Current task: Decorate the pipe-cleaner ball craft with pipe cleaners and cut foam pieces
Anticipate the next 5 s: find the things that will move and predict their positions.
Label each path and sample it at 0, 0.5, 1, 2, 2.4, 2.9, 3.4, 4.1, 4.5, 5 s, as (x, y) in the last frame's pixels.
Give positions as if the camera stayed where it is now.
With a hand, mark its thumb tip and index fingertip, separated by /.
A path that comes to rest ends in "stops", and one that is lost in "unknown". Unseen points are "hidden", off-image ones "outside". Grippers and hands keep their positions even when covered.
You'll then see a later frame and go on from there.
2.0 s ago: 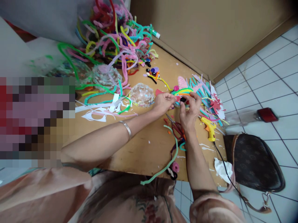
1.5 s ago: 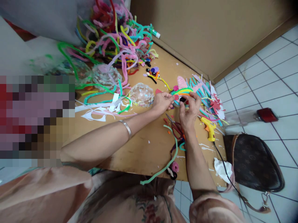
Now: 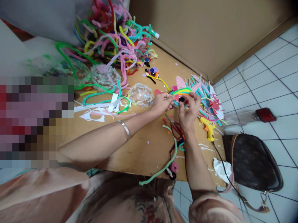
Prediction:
right hand: (182, 103)/(181, 97) (182, 103)/(181, 97) (180, 103)/(180, 97) (181, 102)/(180, 98) (181, 102)/(180, 98) (182, 102)/(180, 97) (181, 103)/(176, 97) stops

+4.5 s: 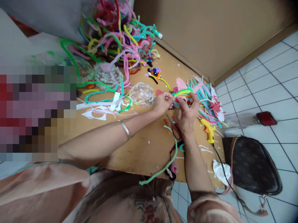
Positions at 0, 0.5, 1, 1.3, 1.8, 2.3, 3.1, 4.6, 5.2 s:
right hand: (181, 105)/(178, 98) (179, 105)/(176, 99) (181, 105)/(177, 100) (182, 105)/(177, 100) (181, 105)/(177, 100) (184, 104)/(185, 94) (180, 101)/(189, 90) stops

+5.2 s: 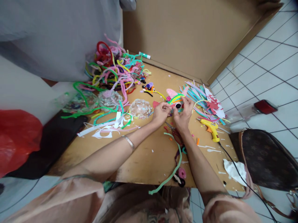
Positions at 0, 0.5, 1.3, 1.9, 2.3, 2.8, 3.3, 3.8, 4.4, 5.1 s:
small red foam scrap: (156, 105) (156, 105) (156, 105) (156, 105) (156, 105) (161, 108) (169, 111) (168, 128) (168, 126) (161, 134)
larger red foam piece: hidden hidden hidden (180, 114) (179, 115) (179, 116) (190, 118) (174, 128) (180, 127) (189, 127)
left hand: (173, 108)/(170, 108) (171, 108)/(170, 109) (175, 110)/(169, 112) (156, 103)/(157, 104) (158, 107)/(158, 107) (161, 113)/(160, 106) (167, 118)/(166, 118) (168, 133)/(173, 125) (168, 129)/(168, 126) (169, 134)/(167, 130)
right hand: (175, 107)/(180, 97) (175, 107)/(179, 97) (175, 109)/(173, 106) (181, 113)/(177, 112) (181, 117)/(177, 117) (180, 117)/(177, 117) (190, 119)/(189, 120) (178, 130)/(177, 130) (184, 126)/(182, 125) (192, 124)/(192, 123)

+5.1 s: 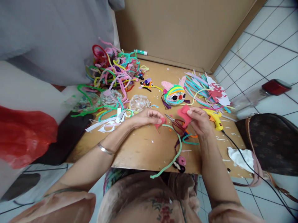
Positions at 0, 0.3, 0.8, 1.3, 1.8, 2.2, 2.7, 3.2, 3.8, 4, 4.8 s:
small red foam scrap: (159, 125) (154, 122) (158, 133) stops
larger red foam piece: (184, 115) (169, 124) (168, 111) (168, 111) (168, 114) (168, 117) (168, 118) (169, 117) (172, 119) (172, 120) (171, 115)
left hand: (164, 123)/(164, 121) (165, 113)/(165, 113) (163, 115)/(161, 112) (169, 117)/(168, 115) (164, 118)/(165, 114) (164, 119)/(166, 121) (165, 120)/(170, 121) (169, 120)/(169, 121) (168, 118)/(166, 123) (168, 119)/(167, 123) (167, 115)/(164, 115)
right hand: (187, 112)/(188, 111) (173, 120)/(173, 122) (176, 113)/(178, 113) (167, 114)/(168, 116) (171, 118)/(175, 120) (168, 119)/(168, 119) (167, 117)/(171, 111) (167, 117)/(170, 112) unknown

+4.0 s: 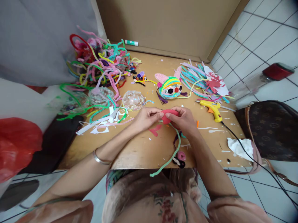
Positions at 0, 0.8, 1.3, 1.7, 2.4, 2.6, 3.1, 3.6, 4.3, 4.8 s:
larger red foam piece: (169, 115) (167, 110) (167, 113) (164, 109) (147, 91) (145, 89) (141, 88) (144, 90) (163, 105) (167, 103)
red-handled scissors: hidden hidden hidden hidden (173, 113) (178, 107) (166, 110) (161, 118) (161, 130) (161, 130)
left hand: (165, 115)/(164, 119) (163, 110)/(161, 110) (165, 117)/(161, 118) (164, 115)/(156, 117) (151, 95)/(144, 100) (149, 93)/(142, 101) (145, 90)/(140, 99) (149, 94)/(144, 101) (166, 110)/(159, 115) (162, 110)/(161, 109)
right hand: (165, 114)/(167, 115) (164, 113)/(168, 104) (161, 118)/(165, 102) (168, 111)/(170, 100) (175, 116)/(171, 112) (176, 110)/(178, 97) (162, 113)/(162, 104) (163, 122)/(161, 115) (165, 111)/(168, 115) (169, 109)/(172, 114)

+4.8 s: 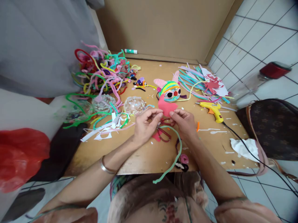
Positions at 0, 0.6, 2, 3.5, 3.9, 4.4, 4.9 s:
larger red foam piece: (167, 107) (166, 111) (167, 111) (159, 108) (160, 108) (160, 108) (163, 108)
left hand: (162, 113)/(161, 113) (163, 115)/(162, 113) (167, 116)/(163, 116) (160, 112)/(155, 116) (160, 111)/(156, 117) (160, 111)/(157, 117) (162, 112)/(159, 117)
right hand: (169, 112)/(172, 117) (165, 115)/(169, 118) (162, 118)/(166, 118) (160, 117)/(162, 121) (159, 117)/(161, 122) (157, 118)/(162, 124) (159, 118)/(164, 124)

